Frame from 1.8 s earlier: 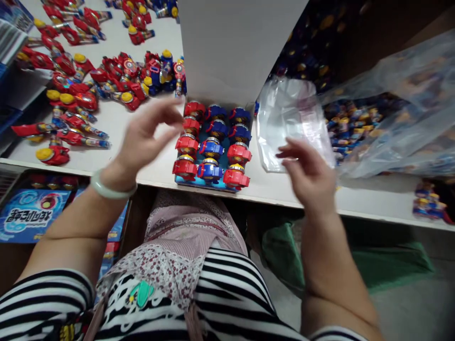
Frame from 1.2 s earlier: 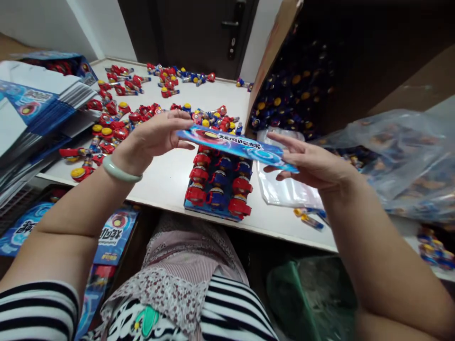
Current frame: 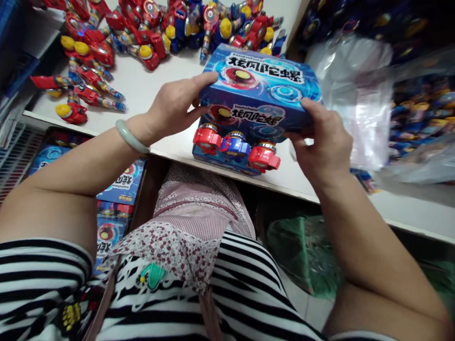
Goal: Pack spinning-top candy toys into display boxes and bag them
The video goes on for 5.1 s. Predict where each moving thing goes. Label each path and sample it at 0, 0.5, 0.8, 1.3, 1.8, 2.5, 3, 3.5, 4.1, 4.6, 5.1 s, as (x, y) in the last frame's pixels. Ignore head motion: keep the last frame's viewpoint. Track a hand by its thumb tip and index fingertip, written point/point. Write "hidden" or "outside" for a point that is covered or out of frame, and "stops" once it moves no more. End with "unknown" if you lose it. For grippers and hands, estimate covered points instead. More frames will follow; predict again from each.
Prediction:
blue display box filled with spinning-top toys: (245, 109) (249, 106) (249, 109) (244, 112) (193, 80) (216, 103) (232, 120) stops
clear plastic bag: (348, 99) (348, 99) (348, 99) (348, 99) (348, 99) (348, 99) (348, 99) (348, 99) (349, 108) (367, 100) outside
left hand: (206, 114)/(209, 87) (201, 128)/(207, 105) (197, 134)/(206, 112) (225, 32)/(230, 58) (148, 116)/(159, 130) unknown
right hand: (287, 138)/(298, 104) (277, 150)/(276, 126) (278, 155)/(281, 130) (256, 175)/(257, 175) (248, 105)/(246, 105) unknown

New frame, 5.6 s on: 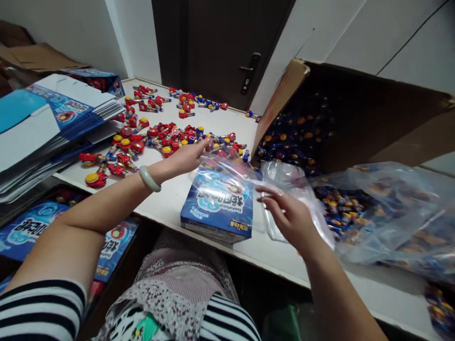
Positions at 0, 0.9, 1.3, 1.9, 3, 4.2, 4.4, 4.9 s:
clear plastic bag: (231, 172) (247, 132) (232, 156) (229, 164) (228, 177) (222, 183) (222, 186) (214, 210)
left hand: (204, 158)/(208, 155) (194, 142)/(194, 146) (208, 172)/(206, 174) (198, 185)/(195, 181) (183, 200)/(191, 197) (188, 196)/(185, 196) (185, 197)/(182, 198) (166, 227)/(160, 232)
right hand: (255, 199)/(251, 185) (256, 164)/(253, 169) unknown

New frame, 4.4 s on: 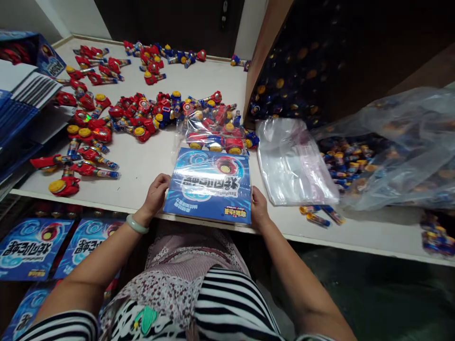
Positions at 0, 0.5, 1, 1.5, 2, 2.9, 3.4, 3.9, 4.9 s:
blue display box filled with spinning-top toys: (211, 182) (209, 181) (209, 179) (212, 182) (208, 191) (204, 203) stops
clear plastic bag: (212, 161) (208, 190) (208, 190) (211, 197) (209, 204) (181, 226) (198, 219) (204, 212) (203, 223)
left hand: (171, 184)/(168, 185) (157, 221)/(153, 226) (162, 210)/(167, 213) (166, 219)/(170, 222) (137, 244)/(127, 249) (115, 253)/(127, 245) (114, 258)/(118, 248) (125, 255)/(121, 244) (134, 249)/(142, 230)
right hand: (246, 197)/(243, 197) (248, 240)/(242, 238) (248, 221)/(241, 219) (241, 233)/(235, 238) (258, 265)/(265, 253) (120, 244)/(132, 242) unknown

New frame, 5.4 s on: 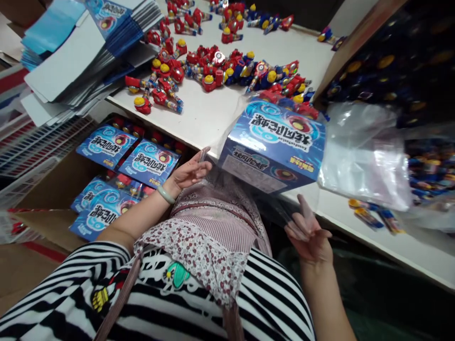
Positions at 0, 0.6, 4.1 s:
blue display box filled with spinning-top toys: (275, 142) (274, 144) (63, 112)
clear plastic bag: (269, 157) (270, 158) (54, 96)
left hand: (204, 165)/(210, 148) (199, 162)/(200, 163) outside
right hand: (322, 225)/(298, 197) (299, 221)/(296, 195) (109, 148)/(109, 138)

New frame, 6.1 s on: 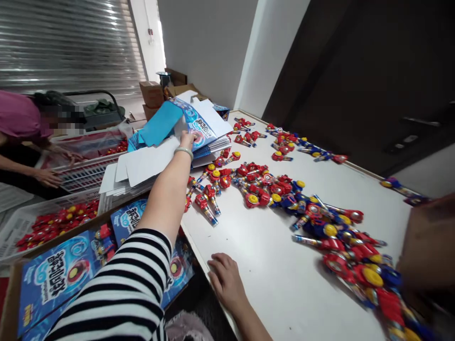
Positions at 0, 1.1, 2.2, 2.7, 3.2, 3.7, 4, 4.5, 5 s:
folding display box with turquoise insert: (181, 131) hidden outside outside outside outside outside (353, 320) (331, 322)

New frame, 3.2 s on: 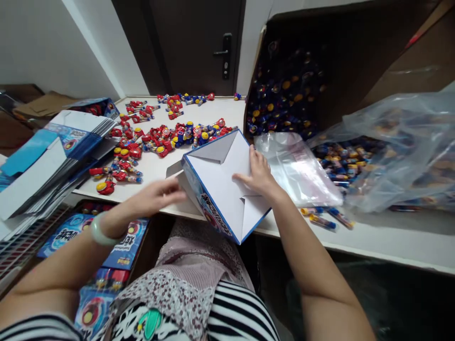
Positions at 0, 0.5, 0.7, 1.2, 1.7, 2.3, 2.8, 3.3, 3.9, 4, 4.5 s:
folding display box with turquoise insert: (224, 185) (220, 185) (238, 151) (220, 155) (214, 163) (224, 167) (228, 180) (229, 187) (234, 190) (230, 191) (230, 191)
bunch of red spinning-top candy toys: hidden hidden hidden hidden hidden (156, 135) (156, 135) (156, 135) (156, 135) (156, 135) (173, 142)
right hand: (234, 172)/(249, 141) (228, 181)/(261, 150) (263, 173)/(329, 137) (250, 214)/(250, 207) (242, 184)/(232, 178) (235, 177)/(238, 179) (238, 156)/(240, 156) (217, 167)/(218, 164) (208, 171)/(207, 173) (187, 153)/(187, 155) (180, 125)/(183, 120)

